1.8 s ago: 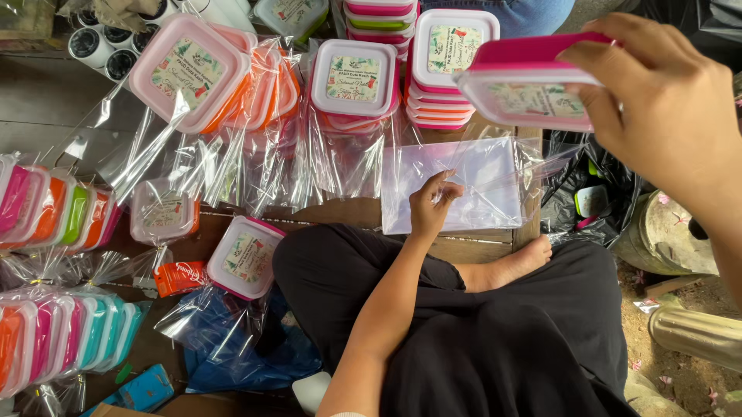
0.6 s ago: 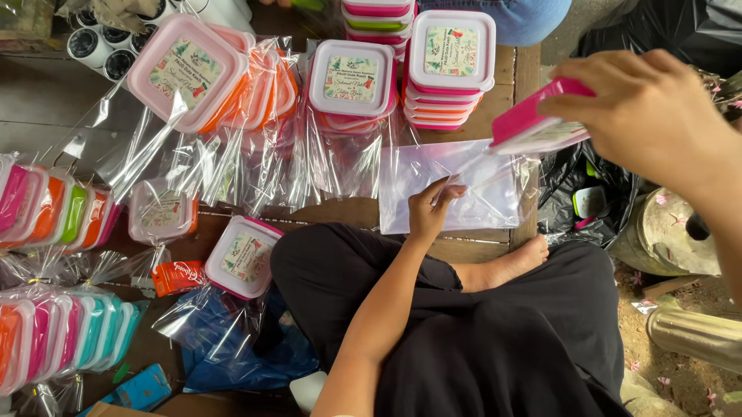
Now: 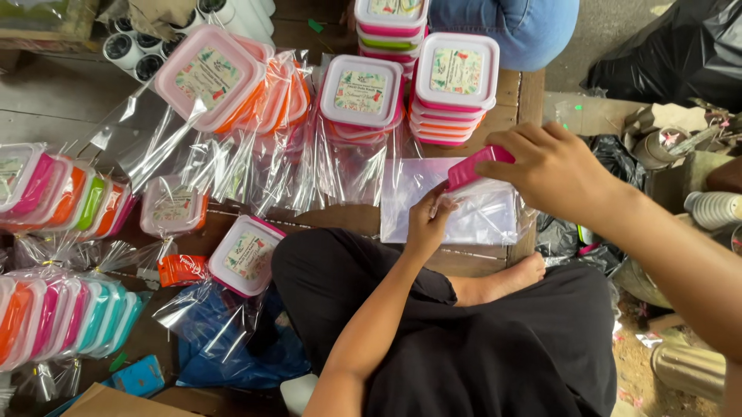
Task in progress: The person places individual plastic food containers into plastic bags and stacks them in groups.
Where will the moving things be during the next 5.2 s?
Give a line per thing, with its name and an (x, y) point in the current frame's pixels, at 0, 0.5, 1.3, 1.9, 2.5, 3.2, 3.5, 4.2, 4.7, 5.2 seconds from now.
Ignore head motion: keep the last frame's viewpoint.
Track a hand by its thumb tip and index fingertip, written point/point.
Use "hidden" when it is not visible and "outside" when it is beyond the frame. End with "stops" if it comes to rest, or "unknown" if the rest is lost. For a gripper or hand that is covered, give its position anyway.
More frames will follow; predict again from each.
pink food container with white lid: (481, 174) (512, 158) (498, 185) (509, 196) (514, 217) (496, 223) (489, 227) (438, 173) (351, 83) (354, 88)
clear plastic bag: (481, 203) (499, 180) (495, 201) (509, 214) (518, 218) (512, 223) (495, 225) (406, 168) (344, 116) (349, 122)
left hand: (450, 201)/(449, 179) (469, 181)/(470, 143) (496, 209)/(478, 160) (435, 222)/(441, 165) (441, 195)/(470, 167) (410, 226)/(444, 192) (468, 245)/(470, 185) (380, 185)/(381, 185) (366, 129)/(358, 129) (467, 229)/(465, 202)
right hand: (517, 158)/(483, 170) (568, 141)/(514, 151) (498, 240)/(467, 173) (583, 215)/(581, 194) (580, 229)/(582, 226) (506, 255)/(488, 200) (506, 215)/(502, 217) (570, 203)/(562, 194) (518, 240)/(510, 232) (496, 233)/(494, 226)

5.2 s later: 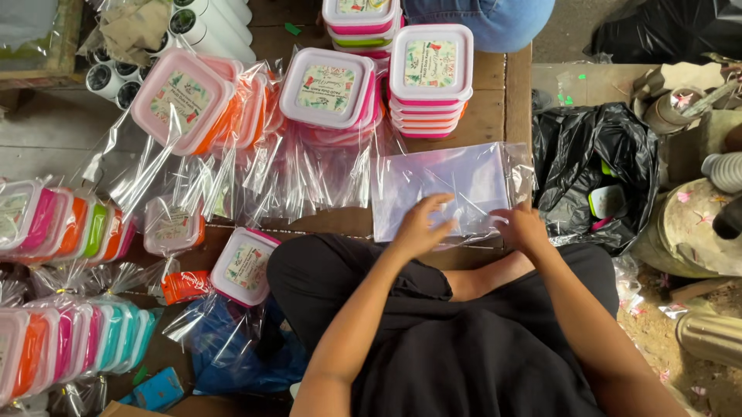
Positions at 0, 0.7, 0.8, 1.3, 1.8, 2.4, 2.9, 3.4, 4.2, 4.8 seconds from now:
clear plastic bag: (452, 191) (452, 191) (452, 191) (466, 207) (465, 205) (459, 194) (456, 197) (440, 197) (636, 178) (435, 209)
left hand: (457, 224)/(453, 196) (450, 255)/(460, 234) (449, 255)/(461, 233) (448, 250)/(457, 235) (452, 253)/(466, 218) (450, 244)/(448, 188) (448, 246)/(450, 188) (454, 223)/(442, 183) (448, 224)/(428, 200) (434, 185)/(427, 179)
right hand: (494, 222)/(492, 215) (484, 247)/(483, 205) (484, 240)/(482, 207) (486, 222)/(484, 204) (476, 188)/(477, 183) (469, 218)/(487, 194) (466, 202)/(477, 205) (478, 201)/(489, 205) (735, 197)/(708, 196) (496, 243)/(530, 229)

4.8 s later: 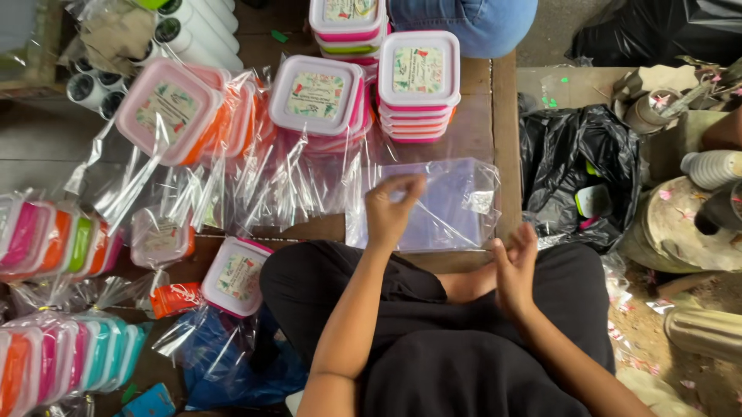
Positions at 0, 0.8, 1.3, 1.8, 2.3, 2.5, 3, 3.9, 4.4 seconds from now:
pink food container with white lid: (419, 70) (419, 70) (419, 70) (426, 78) (554, 90) (511, 146) (522, 191) (489, 228) (482, 241)
clear plastic bag: (441, 206) (445, 205) (451, 201) (465, 200) (454, 201) (455, 206) (488, 220) (481, 241) (471, 255)
left hand: (431, 185)/(424, 179) (425, 208)/(423, 203) (430, 213)/(409, 212) (426, 212)/(409, 169) (424, 205)/(401, 177) (428, 208)/(407, 182) (441, 220)/(446, 192) (469, 244)/(468, 192) (437, 233)/(457, 195)
right hand: (493, 241)/(526, 227) (459, 193)/(452, 195) (471, 94)/(468, 63) (453, 57)/(465, 44) (568, 142)/(605, 73) (550, 184)/(568, 117) (571, 203)/(560, 155) (532, 231)/(515, 199) (540, 269)/(535, 247)

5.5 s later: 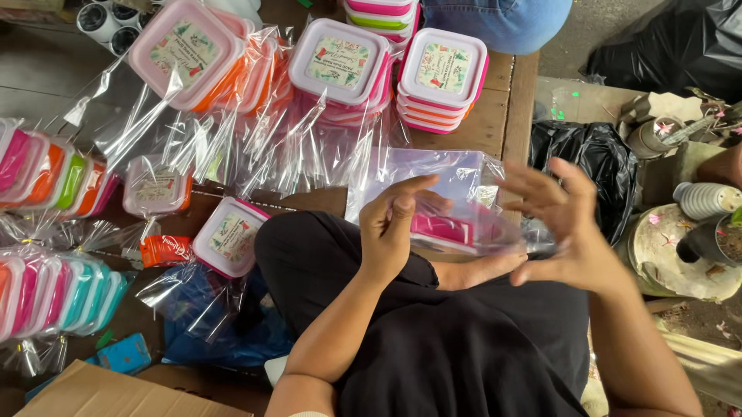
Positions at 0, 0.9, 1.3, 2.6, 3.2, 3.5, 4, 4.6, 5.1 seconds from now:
pink food container with white lid: (446, 235) (458, 245) (367, 78) (334, 43) stops
clear plastic bag: (470, 235) (472, 235) (343, 104) (314, 79) stops
clear plastic bag: (429, 185) (429, 185) (429, 185) (432, 193) (558, 166) (565, 172) (490, 164) (575, 208) (485, 193)
left hand: (408, 197)/(434, 179) (422, 219)/(426, 223) (315, 134)/(331, 141) (432, 248)/(446, 221) (437, 251)/(428, 209) (455, 265)/(461, 169) (479, 200)/(468, 192) (506, 226)/(510, 212) (438, 212)/(433, 208)
right hand: (517, 283)/(553, 163) (518, 205)/(497, 196) (528, 199)/(520, 192) (471, 211)/(478, 217) (582, 170)/(565, 169) (591, 209)/(584, 202) (507, 280)/(496, 274) (563, 220)/(549, 221) (568, 170)/(493, 139)

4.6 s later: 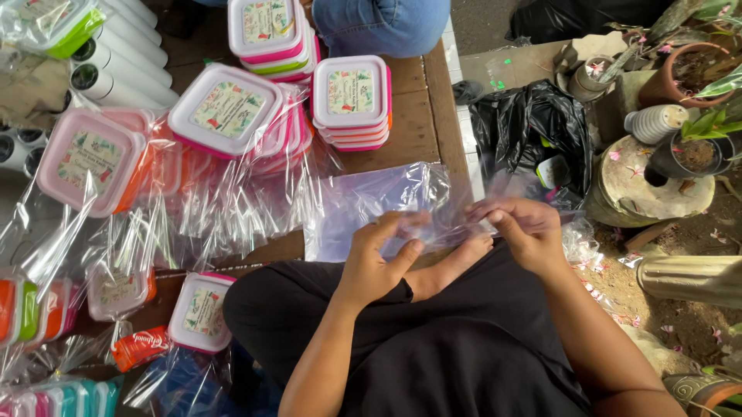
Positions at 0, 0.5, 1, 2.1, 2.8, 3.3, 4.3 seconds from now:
pink food container with white lid: (350, 91) (350, 91) (360, 89) (537, 142) (460, 193) (439, 206) (417, 200)
clear plastic bag: (470, 214) (398, 214) (382, 228) (416, 324) (504, 326) (493, 328) (481, 316)
left hand: (427, 241)/(427, 226) (378, 235)/(373, 233) (371, 242)/(360, 246) (378, 304)/(366, 299) (447, 290)/(432, 267) (437, 289)/(419, 284) (424, 265)/(405, 261)
right hand: (484, 214)/(474, 218) (473, 166)/(407, 151) (383, 81)/(406, 55) (562, 214)/(556, 144) (483, 221)/(516, 160) (472, 201)/(467, 190) (438, 233)/(436, 161)

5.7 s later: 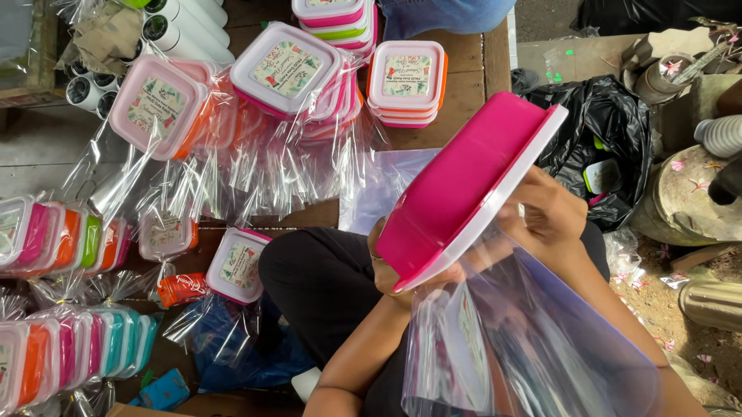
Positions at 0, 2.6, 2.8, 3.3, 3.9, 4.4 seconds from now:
pink food container with white lid: (470, 191) (601, 142) (580, 152) (517, 190) (471, 184) (511, 151)
clear plastic bag: (522, 336) (457, 199) (455, 207) (447, 223) (416, 222) (399, 221)
left hand: (458, 262)/(420, 227) (427, 211)/(420, 206) (427, 218)/(431, 194) (433, 233)/(436, 206) (384, 206)/(377, 208) (374, 210)/(367, 210)
right hand: (499, 210)/(503, 196) (660, 175)/(636, 131) (615, 172)/(618, 129) (558, 202)/(549, 135) (503, 207)/(512, 146) (549, 160)/(546, 111)

